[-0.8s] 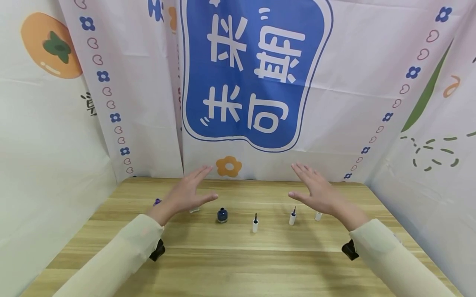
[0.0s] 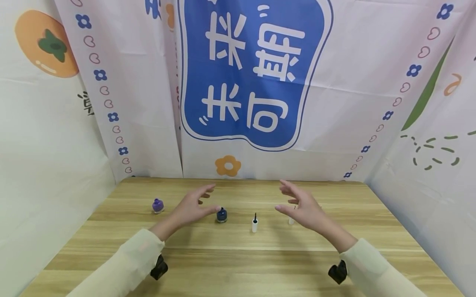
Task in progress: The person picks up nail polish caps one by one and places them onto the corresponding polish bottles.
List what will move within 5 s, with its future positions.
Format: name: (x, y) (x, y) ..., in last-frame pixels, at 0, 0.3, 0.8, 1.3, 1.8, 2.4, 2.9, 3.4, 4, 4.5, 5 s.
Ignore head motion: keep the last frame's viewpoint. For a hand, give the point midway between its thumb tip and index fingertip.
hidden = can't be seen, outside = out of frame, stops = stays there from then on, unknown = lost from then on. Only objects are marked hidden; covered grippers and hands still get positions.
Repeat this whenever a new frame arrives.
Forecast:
dark blue nail polish bottle: (222, 215) (222, 215) (222, 215) (222, 215) (222, 215) (222, 214) (222, 215) (223, 213) (226, 212) (229, 214) (234, 218)
white nail polish cap with dark brush: (254, 226) (254, 226) (254, 226) (254, 226) (254, 225) (255, 225) (255, 224) (256, 221) (255, 217) stops
left hand: (212, 195) (215, 199) (217, 205) (217, 210) (216, 212) (217, 215) (217, 215) (218, 213) (221, 212) (224, 214) (229, 219)
right hand: (271, 193) (264, 200) (255, 212) (251, 217) (247, 221) (246, 225) (246, 226) (248, 223) (246, 219) stops

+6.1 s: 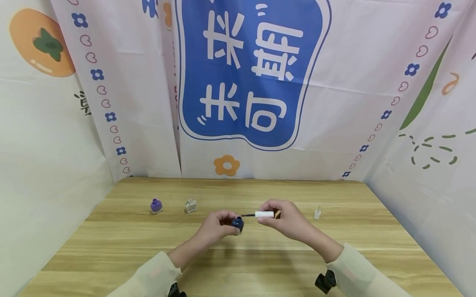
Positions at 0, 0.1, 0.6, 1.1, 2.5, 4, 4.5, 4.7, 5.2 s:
white nail polish cap with dark brush: (264, 214) (264, 214) (263, 215) (260, 216) (248, 216) stops
right hand: (251, 217) (251, 217) (251, 218) (248, 220) (239, 221) (239, 219) (237, 219) stops

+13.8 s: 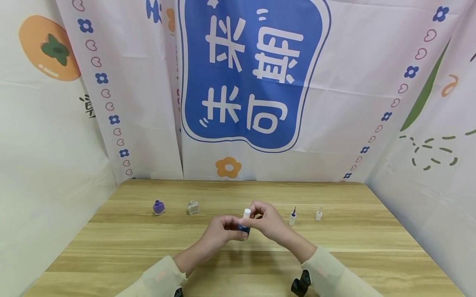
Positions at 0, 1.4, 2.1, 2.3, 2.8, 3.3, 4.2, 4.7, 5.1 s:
dark blue nail polish bottle: (244, 230) (243, 231) (244, 230) (244, 229) (244, 229) (243, 225) (243, 210) (242, 204) (242, 200)
white nail polish cap with dark brush: (246, 215) (246, 217) (245, 215) (245, 215) (245, 214) (245, 211) (246, 198) (246, 193) (244, 190)
left hand: (241, 229) (241, 229) (240, 230) (240, 229) (241, 227) (240, 223) (238, 208) (237, 202) (237, 199)
right hand: (239, 220) (235, 220) (234, 218) (235, 218) (238, 217) (238, 214) (238, 201) (237, 195) (237, 191)

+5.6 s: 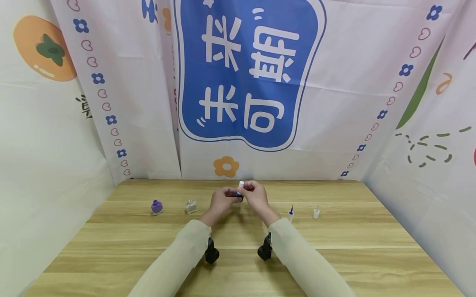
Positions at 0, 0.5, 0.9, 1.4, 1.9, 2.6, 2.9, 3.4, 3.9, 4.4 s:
left hand: (233, 196) (233, 194) (232, 195) (232, 196) (232, 196) (231, 196) (231, 196) (230, 194) (226, 188) (221, 186)

